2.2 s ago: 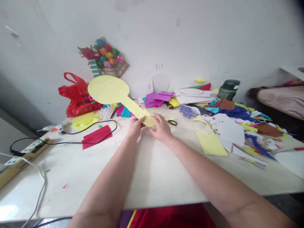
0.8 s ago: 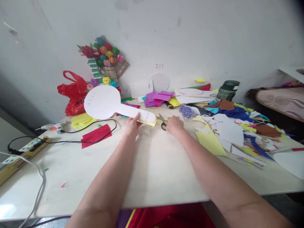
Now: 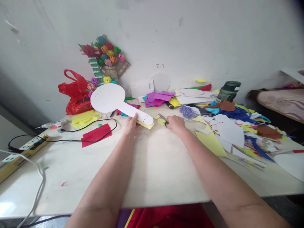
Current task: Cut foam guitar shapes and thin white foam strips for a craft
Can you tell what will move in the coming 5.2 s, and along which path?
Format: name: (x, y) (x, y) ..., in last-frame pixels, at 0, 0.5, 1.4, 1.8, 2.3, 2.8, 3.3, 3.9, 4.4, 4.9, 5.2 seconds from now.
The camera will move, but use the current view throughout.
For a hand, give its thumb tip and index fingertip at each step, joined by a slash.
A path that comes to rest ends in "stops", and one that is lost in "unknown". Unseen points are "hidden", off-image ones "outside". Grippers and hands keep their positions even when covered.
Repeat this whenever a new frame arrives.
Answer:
white and yellow foam guitar cutout: (118, 104) (119, 104) (145, 90) (143, 92) (142, 94) (149, 98) (150, 98) (149, 95) stops
black-handled scissors: (166, 121) (169, 117) (155, 119) (156, 122) (159, 128) (158, 130) stops
left hand: (137, 114)/(138, 114) (137, 114)/(137, 114) (146, 114)/(148, 114) (142, 115)/(143, 114) (140, 117)/(142, 116) (143, 119)/(146, 118) stops
right hand: (170, 124)/(168, 120) (168, 119)/(171, 118) (149, 122)/(154, 116) (155, 127)/(155, 123) (161, 134)/(161, 133) (160, 138)/(158, 134) (157, 139)/(156, 134) stops

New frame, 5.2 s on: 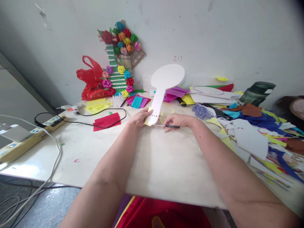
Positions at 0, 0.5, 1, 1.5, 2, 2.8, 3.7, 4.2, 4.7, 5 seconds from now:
white and yellow foam guitar cutout: (162, 87) (161, 86) (159, 87) (157, 88) (156, 90) (155, 92) (153, 93) (153, 93) (151, 93) (150, 92)

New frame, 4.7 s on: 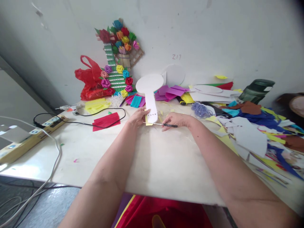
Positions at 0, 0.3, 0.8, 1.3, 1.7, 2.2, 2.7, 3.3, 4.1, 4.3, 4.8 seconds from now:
white and yellow foam guitar cutout: (150, 92) (149, 91) (148, 91) (146, 94) (142, 93) (141, 90) (142, 92) (144, 94) (140, 94) stops
right hand: (162, 132)/(164, 131) (160, 131)/(162, 130) (161, 132)/(161, 130) (160, 131)/(160, 126) (160, 129)/(161, 126) (161, 131)/(162, 123) (160, 130)/(161, 126) stops

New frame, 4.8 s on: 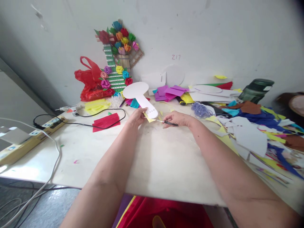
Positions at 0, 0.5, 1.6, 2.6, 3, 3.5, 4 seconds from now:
white and yellow foam guitar cutout: (139, 96) (138, 95) (132, 97) (130, 97) stops

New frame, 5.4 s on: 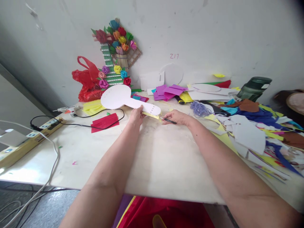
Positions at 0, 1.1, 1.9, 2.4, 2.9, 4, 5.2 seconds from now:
right hand: (162, 124)/(162, 122) (162, 124)/(162, 122) (162, 124)/(162, 122) (163, 124)/(163, 121) (162, 124)/(160, 116) (161, 124)/(162, 105) (161, 124)/(162, 105)

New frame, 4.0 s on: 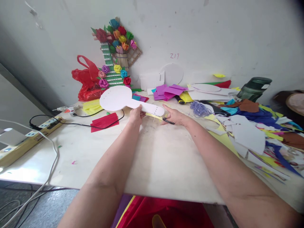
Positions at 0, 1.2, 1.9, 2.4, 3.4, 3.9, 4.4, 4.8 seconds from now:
right hand: (161, 124)/(162, 105) (161, 124)/(162, 105) (161, 124)/(162, 104) (161, 125)/(162, 106) (162, 123)/(164, 104) (162, 123)/(165, 104) (160, 123)/(162, 106) (161, 123)/(158, 109)

